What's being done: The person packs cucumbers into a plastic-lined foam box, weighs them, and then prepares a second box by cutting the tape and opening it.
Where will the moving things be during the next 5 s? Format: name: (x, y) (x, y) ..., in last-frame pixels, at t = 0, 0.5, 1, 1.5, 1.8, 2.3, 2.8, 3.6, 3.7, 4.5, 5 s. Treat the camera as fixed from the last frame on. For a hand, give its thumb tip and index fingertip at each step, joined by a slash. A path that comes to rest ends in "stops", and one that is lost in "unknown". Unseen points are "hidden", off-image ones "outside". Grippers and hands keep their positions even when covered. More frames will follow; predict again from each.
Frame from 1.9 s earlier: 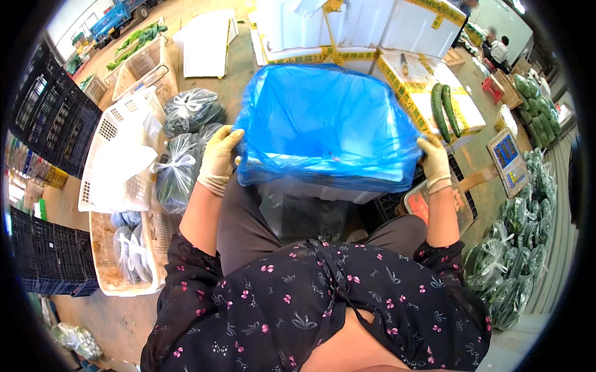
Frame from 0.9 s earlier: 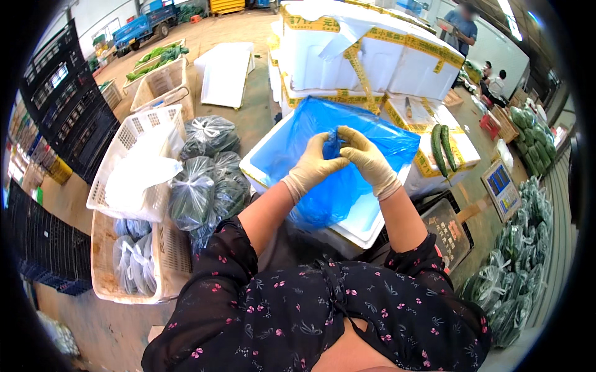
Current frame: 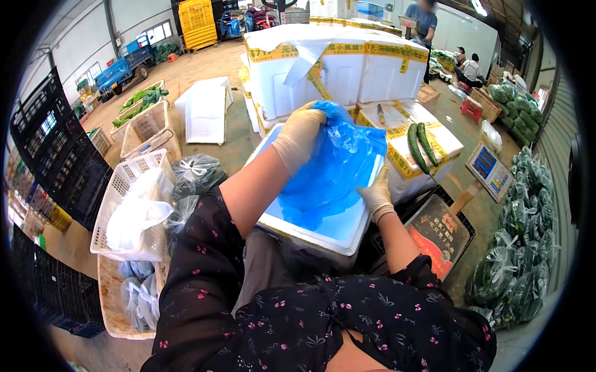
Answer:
blue plastic liner bag: (331, 163) (232, 130) (214, 160) (195, 198) (277, 220) (270, 230) (233, 268) (233, 240) (256, 240) (288, 220) (319, 238)
open white foam box: (317, 195) (342, 206) (317, 195) (306, 187) stops
left hand: (326, 112)/(333, 105) (97, 46)/(107, 38) unknown
right hand: (361, 187)/(389, 165) (378, 190)/(396, 177) (356, 159)/(368, 132) (205, 239)/(196, 230) (238, 261)/(226, 251) (308, 135)/(309, 128) (330, 107)/(336, 108) (237, 239)/(232, 235) (239, 231)/(230, 225) (289, 214)/(280, 204) (316, 201)/(298, 193)

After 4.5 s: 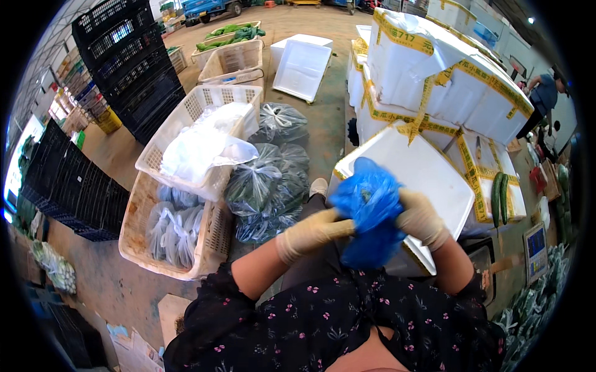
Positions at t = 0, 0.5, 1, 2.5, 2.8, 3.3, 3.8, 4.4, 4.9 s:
blue plastic liner bag: (369, 212) (391, 243) (223, 30) (204, 79) stops
open white foam box: (410, 186) (410, 186) (410, 186) (409, 103) (262, 106) outside (303, 26) stops
left hand: (356, 223)/(360, 209) (374, 248)/(378, 235) (232, 39)/(233, 44) (301, 219)/(310, 209) (306, 237)/(308, 225) (304, 239)/(308, 235) (304, 236)/(309, 235) (302, 234)/(308, 233) (300, 230)/(304, 229)
right hand: (391, 214)/(385, 199) (431, 217)/(415, 200) (441, 217)/(435, 212) (496, 213)/(477, 186) (396, 205)/(373, 169) (332, 17)/(349, 0) (316, 186)/(315, 167) (341, 242)/(342, 227) (380, 253)/(381, 241)

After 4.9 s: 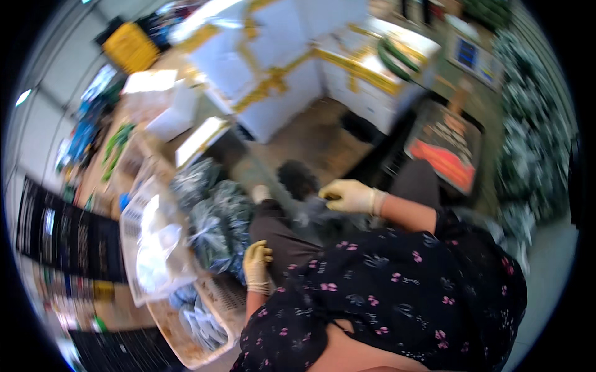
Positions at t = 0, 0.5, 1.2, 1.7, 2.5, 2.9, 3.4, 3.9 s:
pair of green cucumbers: (398, 57) (398, 57) (398, 57) (389, 51) (458, 122) (460, 139) (479, 148) (479, 148)
shallow black plastic crate: (414, 144) (414, 144) (414, 144) (414, 144) (414, 144) (414, 144) (414, 144) (433, 161)
left hand: (261, 246)/(264, 242) (308, 201)/(302, 186) (288, 208)/(279, 196) (275, 214)/(266, 205) (270, 217)/(263, 206) (264, 216)/(258, 206) (257, 216)/(251, 206) (249, 216)/(244, 207)
right hand: (330, 207)/(324, 196) (445, 180)/(445, 168) (417, 112)/(417, 99) (395, 74)/(401, 57) (459, 152)/(465, 138) (453, 169)/(466, 152) (475, 181)/(476, 181) (460, 183)/(461, 185)

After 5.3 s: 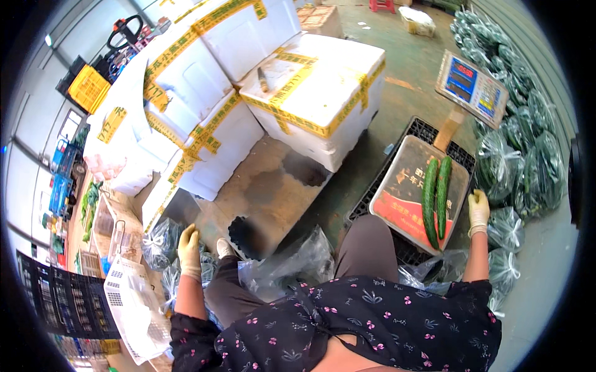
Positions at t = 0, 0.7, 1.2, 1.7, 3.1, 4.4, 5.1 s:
small knife: (263, 80) (260, 76) (254, 123) (252, 117) (282, 123) (293, 125) (285, 130)
digital platform scale: (421, 193) (421, 175) stops
left hand: (195, 233)/(194, 225) (231, 143)/(228, 142) (241, 208)/(249, 205) (243, 206)/(252, 201) (238, 208)/(247, 204) stops
right hand: (470, 196)/(473, 192) (258, 87)/(268, 81) (254, 130)/(254, 125) (253, 120)/(254, 128) (283, 123)/(286, 128) (291, 128)/(294, 135) (284, 136)/(288, 144)

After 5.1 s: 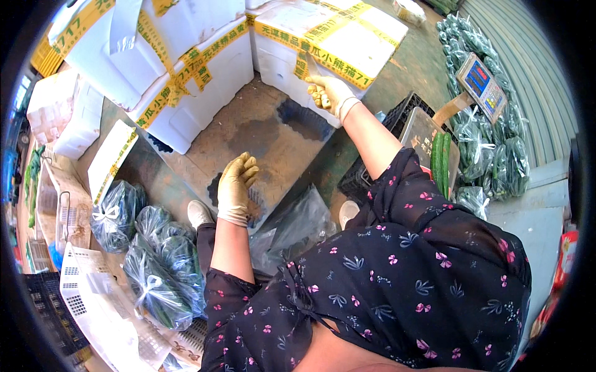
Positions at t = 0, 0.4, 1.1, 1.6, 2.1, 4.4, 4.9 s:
small knife: (313, 71) (336, 82) (368, 100) (375, 106) (408, 106) (393, 63) (375, 88)
left hand: (239, 158)/(247, 155) (238, 160)/(246, 158) (233, 168)/(240, 165) (236, 167)/(244, 166) (235, 192)/(243, 191) unknown
right hand: (309, 77)/(312, 88) (335, 87)/(333, 93) (373, 106)/(369, 110) (383, 116)/(374, 116) (406, 124)/(403, 123) (395, 66)/(386, 67) (378, 97)/(368, 96)

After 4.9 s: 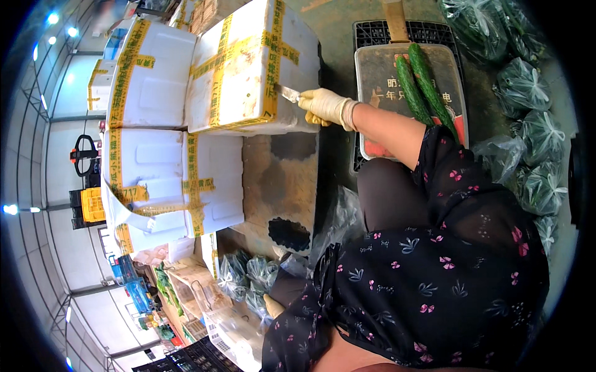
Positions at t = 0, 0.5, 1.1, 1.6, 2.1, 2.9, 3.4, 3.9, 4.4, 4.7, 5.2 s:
small knife: (292, 95) (293, 142) outside outside hidden hidden outside (317, 4) (301, 24) (316, 41) hidden
lidded foam box with yellow tape: (251, 73) (251, 73) (251, 73) (258, 76) (276, 90) (294, 99) (299, 102) (296, 121) (286, 143) (284, 144) (280, 162)
right hand: (298, 102)/(296, 105) (302, 154)/(304, 155) (290, 16)/(297, 19) outside outside outside outside/(326, 4) (289, 12)/(285, 22) (294, 38)/(296, 43) (310, 56)/(315, 65) (284, 61)/(289, 70)

